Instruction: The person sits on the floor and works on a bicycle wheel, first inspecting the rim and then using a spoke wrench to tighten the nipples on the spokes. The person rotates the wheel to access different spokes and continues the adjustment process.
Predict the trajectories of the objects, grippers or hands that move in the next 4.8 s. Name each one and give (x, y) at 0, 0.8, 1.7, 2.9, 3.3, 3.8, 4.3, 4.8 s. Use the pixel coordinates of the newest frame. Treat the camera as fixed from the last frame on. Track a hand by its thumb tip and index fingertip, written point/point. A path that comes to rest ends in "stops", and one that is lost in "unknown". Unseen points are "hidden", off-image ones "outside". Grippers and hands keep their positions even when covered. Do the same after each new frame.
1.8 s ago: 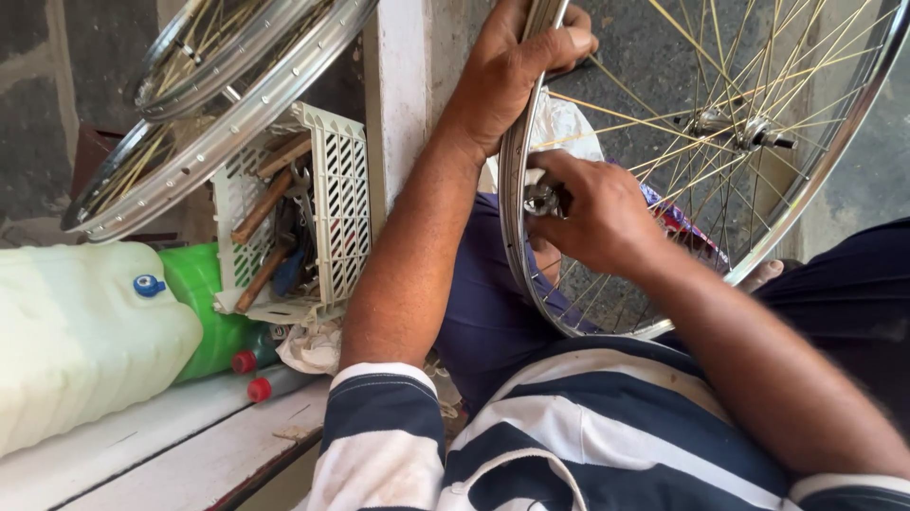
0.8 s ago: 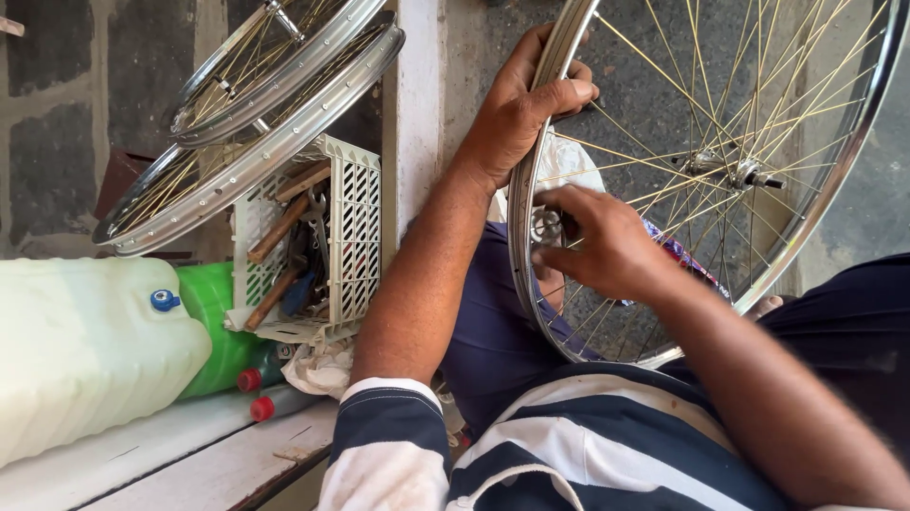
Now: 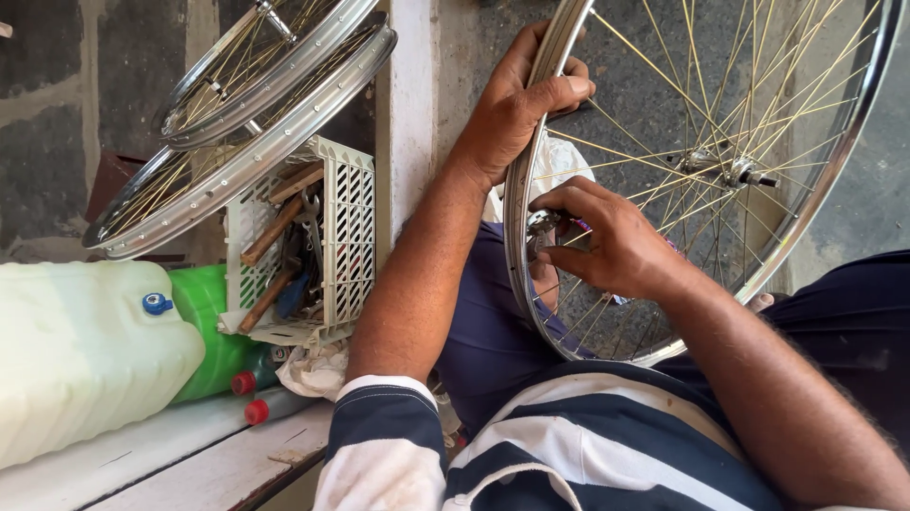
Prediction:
small round metal spoke wrench: (542, 224) (568, 202) (549, 223) (545, 219) (544, 221) (546, 220) (596, 209) (555, 227)
left hand: (581, 89)/(582, 31) (542, 28)/(583, 43) (547, 43)/(585, 56) (546, 48)/(581, 61) (544, 48)/(580, 61) (569, 44)/(584, 4) (547, 20)/(572, 24) (549, 52)/(569, 89)
right hand: (543, 257)/(535, 206) (565, 225)/(569, 203) (540, 241)/(549, 205) (542, 247)/(545, 214) (550, 248)/(542, 210) (547, 247)/(553, 227) (589, 234)/(596, 224) (563, 248)/(564, 230)

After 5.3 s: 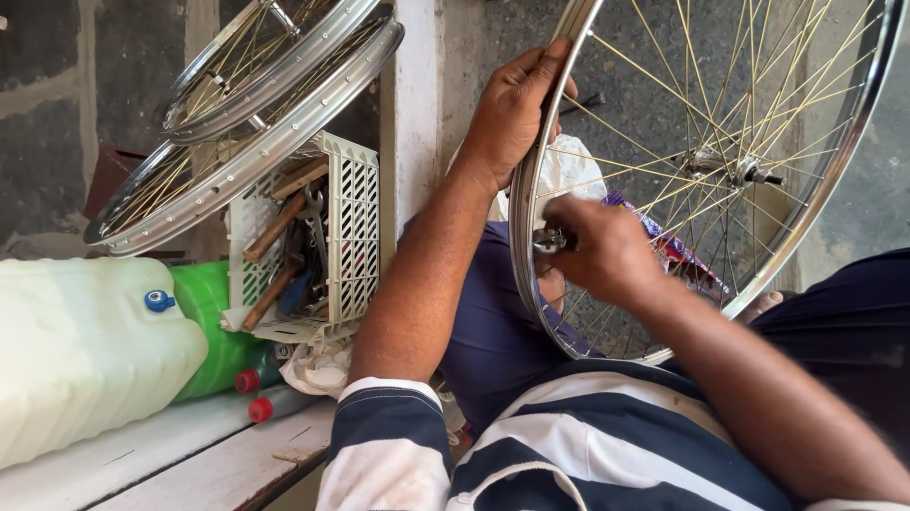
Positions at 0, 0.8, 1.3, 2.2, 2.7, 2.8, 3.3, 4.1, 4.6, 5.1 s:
left hand: (554, 49)/(571, 91) (551, 46)/(569, 89) (553, 46)/(571, 88) (555, 46)/(573, 89) (570, 35)/outside (585, 52)/outside (544, 41)/(569, 45) (544, 44)/(566, 49) (544, 42)/(567, 50) (549, 48)/(572, 55)
right hand: (542, 254)/(547, 220) (541, 262)/(545, 232) (547, 266)/(540, 220) (541, 256)/(553, 222) (542, 265)/(544, 243) (547, 269)/(550, 248) (550, 245)/(554, 224) (544, 251)/(550, 225) (539, 257)/(539, 232) (546, 258)/(554, 230)

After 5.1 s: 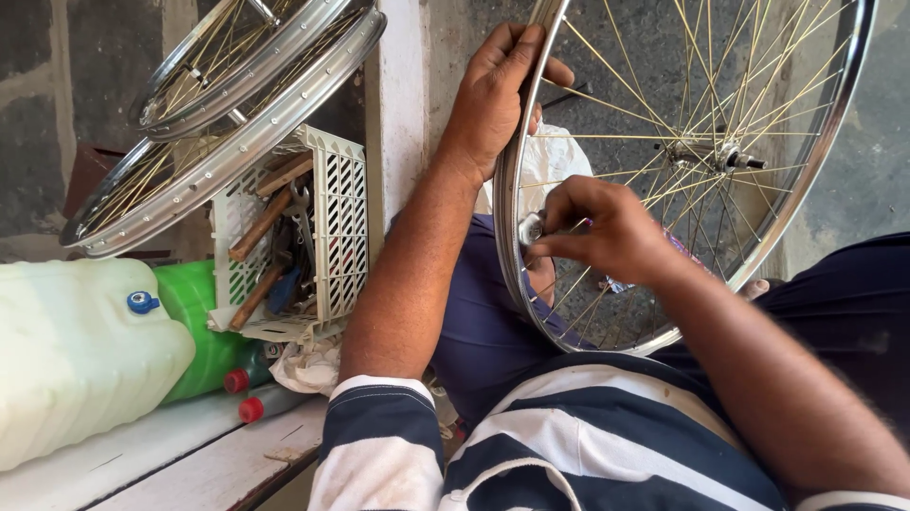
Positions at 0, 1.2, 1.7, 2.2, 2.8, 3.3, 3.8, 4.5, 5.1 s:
silver bicycle wheel with gold spokes: (707, 155) (701, 143) (696, 131) (693, 128) (681, 147) (690, 143) (703, 143) stops
small round metal spoke wrench: (532, 229) (533, 258) (543, 266) (545, 269) (566, 211) (535, 215) (537, 219) (530, 225) (555, 228)
left hand: (528, 35)/(551, 42) (535, 4)/outside (526, 11)/(552, 32) (526, 13)/(551, 43) (522, 38)/(548, 42) (527, 37)/(553, 40) (528, 39)/(555, 40) (526, 38)/(553, 38) (525, 23)/(565, 34)
right hand: (532, 249)/(539, 221) (539, 276)/(536, 259) (549, 290)/(540, 265) (555, 285)/(543, 271) (561, 243)/(565, 219) (541, 230)/(534, 212) (539, 241)/(547, 211) (536, 246)/(528, 207) (558, 255)/(554, 239)

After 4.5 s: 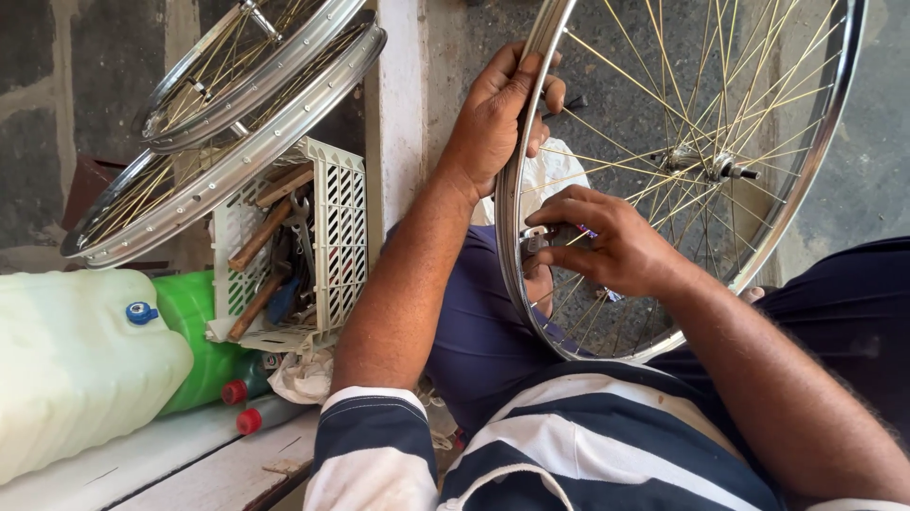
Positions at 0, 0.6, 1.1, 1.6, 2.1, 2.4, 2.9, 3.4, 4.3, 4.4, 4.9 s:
silver bicycle wheel with gold spokes: (702, 163) (703, 169) (698, 187) (697, 171) (694, 173) (695, 170) (695, 155) (697, 157) (666, 163) (671, 162) (686, 154)
small round metal spoke wrench: (533, 240) (558, 244) (587, 219) (536, 255) (535, 271) (530, 260) (529, 292) (538, 268) (552, 226) (556, 227) (542, 237)
left hand: (531, 60)/(557, 60) (530, 46)/(567, 56) (525, 58)/(559, 84) (521, 53)/(552, 73) (518, 52)/(547, 83) (509, 53)/(538, 47) (502, 23)/(521, 44) (532, 42)/(551, 48) (547, 43)/(570, 34) stops
right hand: (538, 261)/(531, 222) (560, 270)/(557, 254) (573, 245)/(586, 224) (539, 265)/(533, 245) (537, 284)/(530, 255) (537, 282)/(534, 252) (534, 305)/(521, 290) (559, 302)/(552, 281) (555, 231)/(546, 216) (562, 235)/(552, 219) (542, 252)/(541, 223)

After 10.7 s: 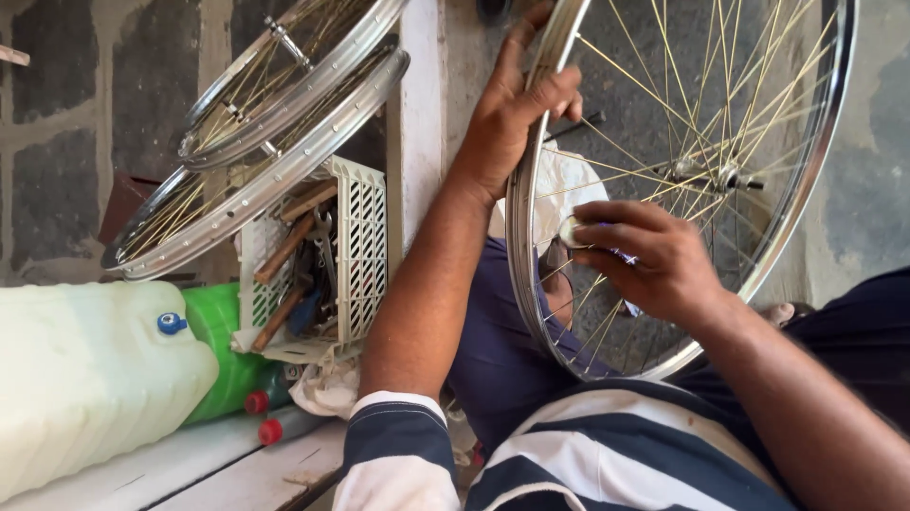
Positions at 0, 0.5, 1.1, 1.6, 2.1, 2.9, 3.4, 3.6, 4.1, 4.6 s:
small round metal spoke wrench: (572, 231) (546, 253) (545, 251) (545, 251) (542, 245) (540, 247) (541, 244) (540, 244) (546, 243) (559, 235)
left hand: (569, 87)/(556, 11) (550, 73)/(565, 27) (545, 75)/(558, 27) (544, 74)/(558, 29) (541, 72)/(555, 27) (539, 72)/(554, 29) (541, 71)/(558, 29) (544, 73)/(560, 30) (543, 76)/(559, 30) (564, 93)/(554, 12)
right hand: (577, 259)/(576, 234) (542, 270)/(545, 236) (542, 275)/(542, 246) (539, 274)/(547, 240) (541, 275)/(540, 241) (543, 270)/(546, 240) (541, 269)/(534, 234) (548, 252)/(540, 234) (559, 246)/(545, 226) (561, 263)/(563, 238)

